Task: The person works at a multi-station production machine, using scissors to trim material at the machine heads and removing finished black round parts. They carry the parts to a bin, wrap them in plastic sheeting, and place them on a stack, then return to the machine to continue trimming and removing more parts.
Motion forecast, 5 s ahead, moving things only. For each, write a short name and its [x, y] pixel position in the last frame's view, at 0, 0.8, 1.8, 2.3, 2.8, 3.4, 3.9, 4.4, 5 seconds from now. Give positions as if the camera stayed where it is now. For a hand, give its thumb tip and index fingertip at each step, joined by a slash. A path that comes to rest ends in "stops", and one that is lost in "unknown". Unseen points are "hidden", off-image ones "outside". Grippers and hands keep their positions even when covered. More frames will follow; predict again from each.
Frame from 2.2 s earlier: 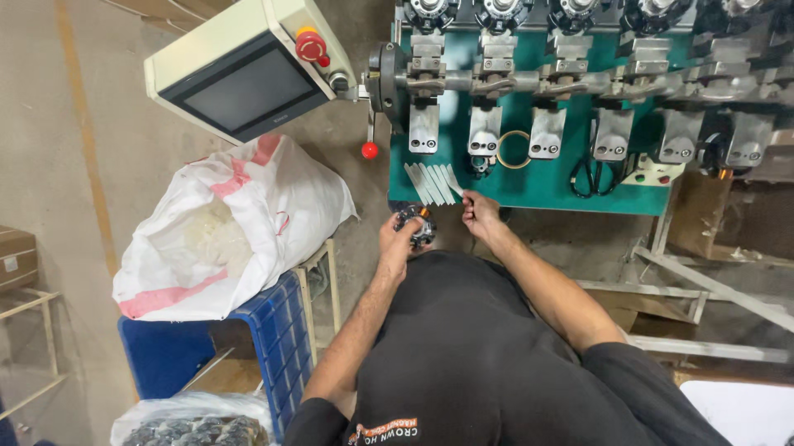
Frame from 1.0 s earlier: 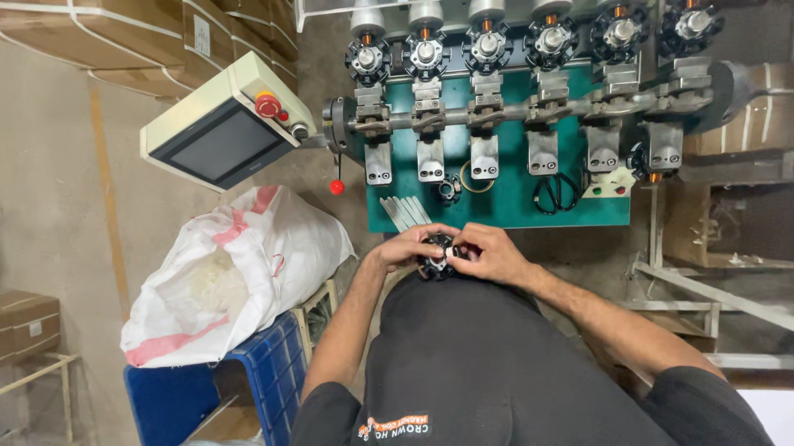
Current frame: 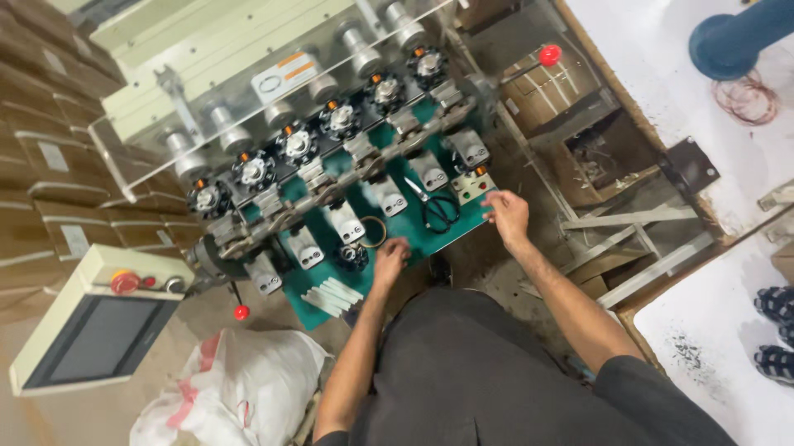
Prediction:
black round stator with copper coil: [469, 161] [474, 171] [379, 285] [348, 294] [326, 283] [313, 340] [320, 336] [327, 306] [363, 293]
white tape strip: [347, 291] [347, 291] [347, 291] hidden hidden [346, 291] [340, 313] [342, 290] hidden
left hand: [409, 231]/[413, 230] [463, 133]/[469, 140] [356, 272]/[376, 266] [323, 282]/[348, 277] [330, 279]/[327, 270] [308, 333]/[308, 331] [328, 332]/[305, 324] [342, 310]/[325, 291] [368, 284]/[365, 272]
right hand: [487, 184]/[481, 185] [502, 126]/[478, 146] [367, 266]/[361, 263] [350, 270]/[342, 267] [345, 293]/[338, 289] [341, 295]/[343, 300] [338, 313]/[351, 311] [351, 302]/[341, 287] [367, 288]/[370, 282]

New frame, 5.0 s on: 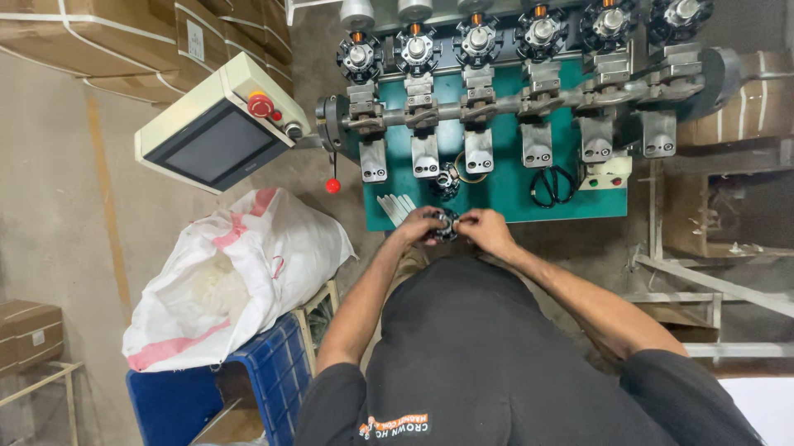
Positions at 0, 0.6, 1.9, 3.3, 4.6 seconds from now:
black round stator with copper coil: [443, 225] [458, 201] hidden hidden hidden
left hand: [453, 221]/[453, 208] [469, 190]/[462, 184] [450, 178]/[448, 179] outside outside
right hand: [452, 224]/[456, 220] [453, 171]/[462, 189] outside/[789, 356] [321, 318]/[325, 314] outside

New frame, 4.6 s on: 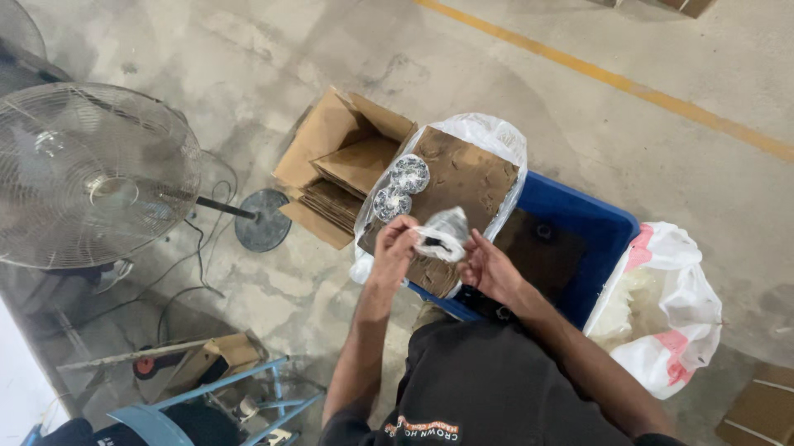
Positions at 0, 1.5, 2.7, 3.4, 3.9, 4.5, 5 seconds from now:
stained cardboard sheet: [457, 188] [457, 188] [457, 188] [457, 188] [457, 188] [431, 212] [418, 163]
black round part in plastic wrap: [409, 173] [484, 237] hidden hidden hidden hidden hidden
black round part in plastic wrap: [391, 203] [391, 203] [415, 224] [509, 272] [513, 294] hidden hidden
bunch of clear plastic bags: hidden [510, 282] [511, 298] [522, 323] [568, 312] outside hidden
left hand: [417, 233]/[417, 234] [465, 206]/[466, 211] [396, 207]/[398, 215] [490, 268]/[491, 276] [479, 315]/[475, 307] [388, 269]/[419, 229] [351, 226]/[348, 182]
right hand: [474, 234]/[456, 244] [505, 222]/[488, 227] [493, 266]/[484, 254] [512, 288]/[495, 289] [540, 293]/[541, 294] [788, 307]/[787, 306] [625, 313]/[619, 307]

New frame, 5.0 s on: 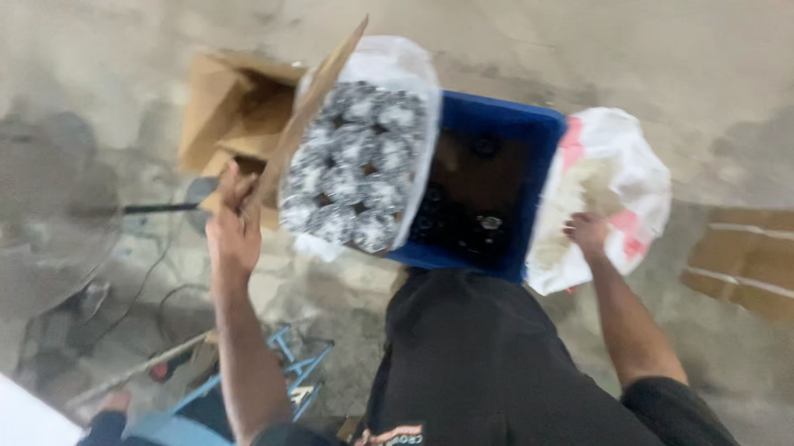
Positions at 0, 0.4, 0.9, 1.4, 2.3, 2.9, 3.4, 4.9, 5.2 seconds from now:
stained cardboard sheet: [304, 118] [216, 149] [258, 128] stops
black round part in plastic wrap: [399, 114] [399, 114] [399, 114] [408, 109] [459, 227] hidden hidden hidden hidden
black round part in plastic wrap: [392, 155] [392, 155] [392, 155] [392, 155] [392, 155] [396, 148] [433, 202] hidden hidden
black round part in plastic wrap: [383, 195] [383, 195] [383, 195] [383, 195] [383, 195] [383, 195] [383, 195] [402, 194] [443, 225]
bunch of clear plastic bags: hidden hidden hidden hidden hidden [478, 207] [487, 221] [446, 227] [488, 248]
left hand: [254, 212]/[228, 166] [207, 176]/[164, 164] [365, 137]/[360, 131] [408, 116]/[399, 113] [400, 205]/[396, 203] [396, 163]/[391, 165] [448, 227]/[444, 224] [418, 207]/[418, 212] [449, 242]/[448, 245]
right hand: [570, 208]/[564, 203] [582, 199]/[577, 197] [604, 189]/[599, 187] [496, 173]/[489, 169] [469, 226]/[468, 227] [460, 160]/[453, 163] [463, 199]/[456, 197] [430, 184]/[419, 197] [466, 203]/[456, 218]

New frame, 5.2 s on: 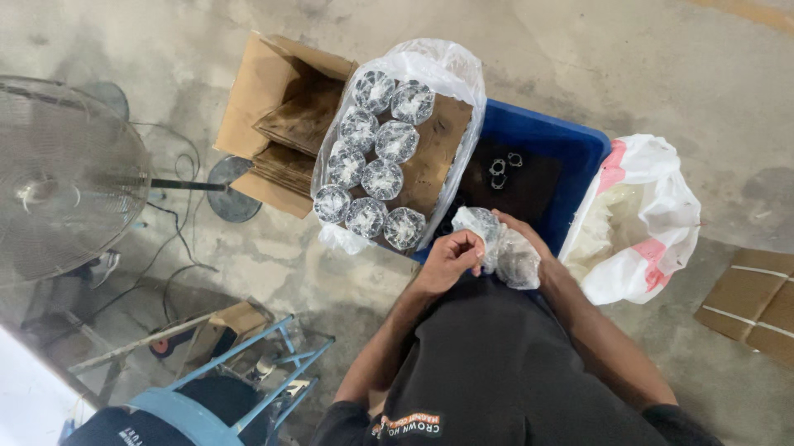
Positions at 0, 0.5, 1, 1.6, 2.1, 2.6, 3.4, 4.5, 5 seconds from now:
black round part in plastic wrap: [475, 232] [505, 207] hidden hidden hidden hidden hidden hidden hidden
black round part in plastic wrap: [404, 228] [407, 227] [403, 225] [461, 220] hidden hidden hidden hidden hidden
black round part in plastic wrap: [412, 102] [412, 102] [412, 102] [412, 102] [416, 101] [446, 120] [500, 227] hidden hidden
black round part in plastic wrap: [373, 92] [373, 92] [373, 92] [373, 92] [373, 92] [373, 92] [373, 92] [378, 90] [478, 161]
bunch of clear plastic bags: [516, 260] [526, 255] [495, 261] [496, 257] [520, 263] [500, 220] [507, 265] [517, 253] [492, 218]
left hand: [481, 249]/[480, 252] [408, 231]/[400, 228] [398, 229]/[392, 230] [476, 245]/[473, 240] [418, 96]/[414, 95] [415, 115]/[420, 119] [483, 209]/[491, 214] [384, 85]/[375, 90] [466, 139]/[465, 150]
right hand: [500, 213]/[488, 227] [503, 217]/[513, 225] [477, 233]/[476, 222] [482, 219]/[474, 212] [505, 228]/[512, 229] [511, 164]/[491, 158] [501, 226]/[487, 228] [502, 216]/[502, 220] [493, 168]/[473, 163]

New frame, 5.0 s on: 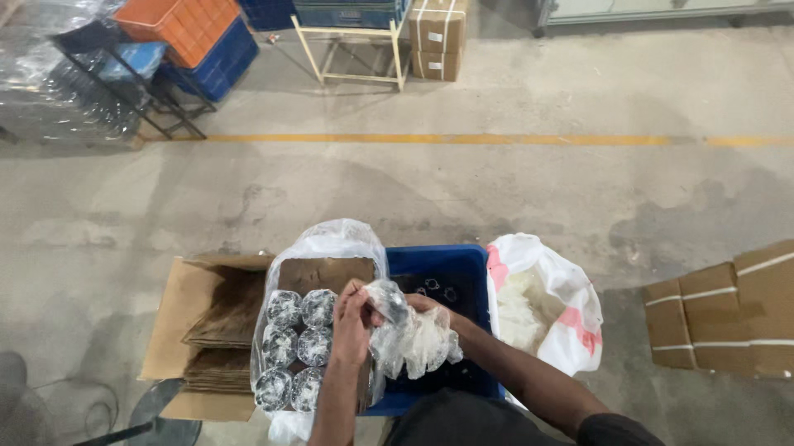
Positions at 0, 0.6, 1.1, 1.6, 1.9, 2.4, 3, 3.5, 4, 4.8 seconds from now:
black round part in plastic wrap: [387, 301] [429, 354] hidden hidden hidden hidden hidden hidden hidden hidden
bunch of clear plastic bags: [419, 343] [472, 378] [445, 334] [490, 366] [552, 342] hidden hidden hidden hidden hidden
left hand: [367, 288]/[369, 297] [414, 366]/[405, 357] [450, 346]/[432, 309] [484, 375]/[481, 359] [467, 377]/[466, 364] [437, 349]/[430, 338] [439, 369]/[413, 350] [403, 339]/[388, 321] [410, 352]/[400, 342] [424, 357]/[401, 356]
right hand: [402, 301]/[386, 303] [439, 344]/[438, 345] [444, 292]/[442, 299] [494, 370]/[488, 354] [540, 343]/[563, 322] [467, 360]/[467, 345] [471, 308]/[469, 304] [454, 356]/[456, 358] [422, 311]/[430, 299] [420, 319]/[413, 283]

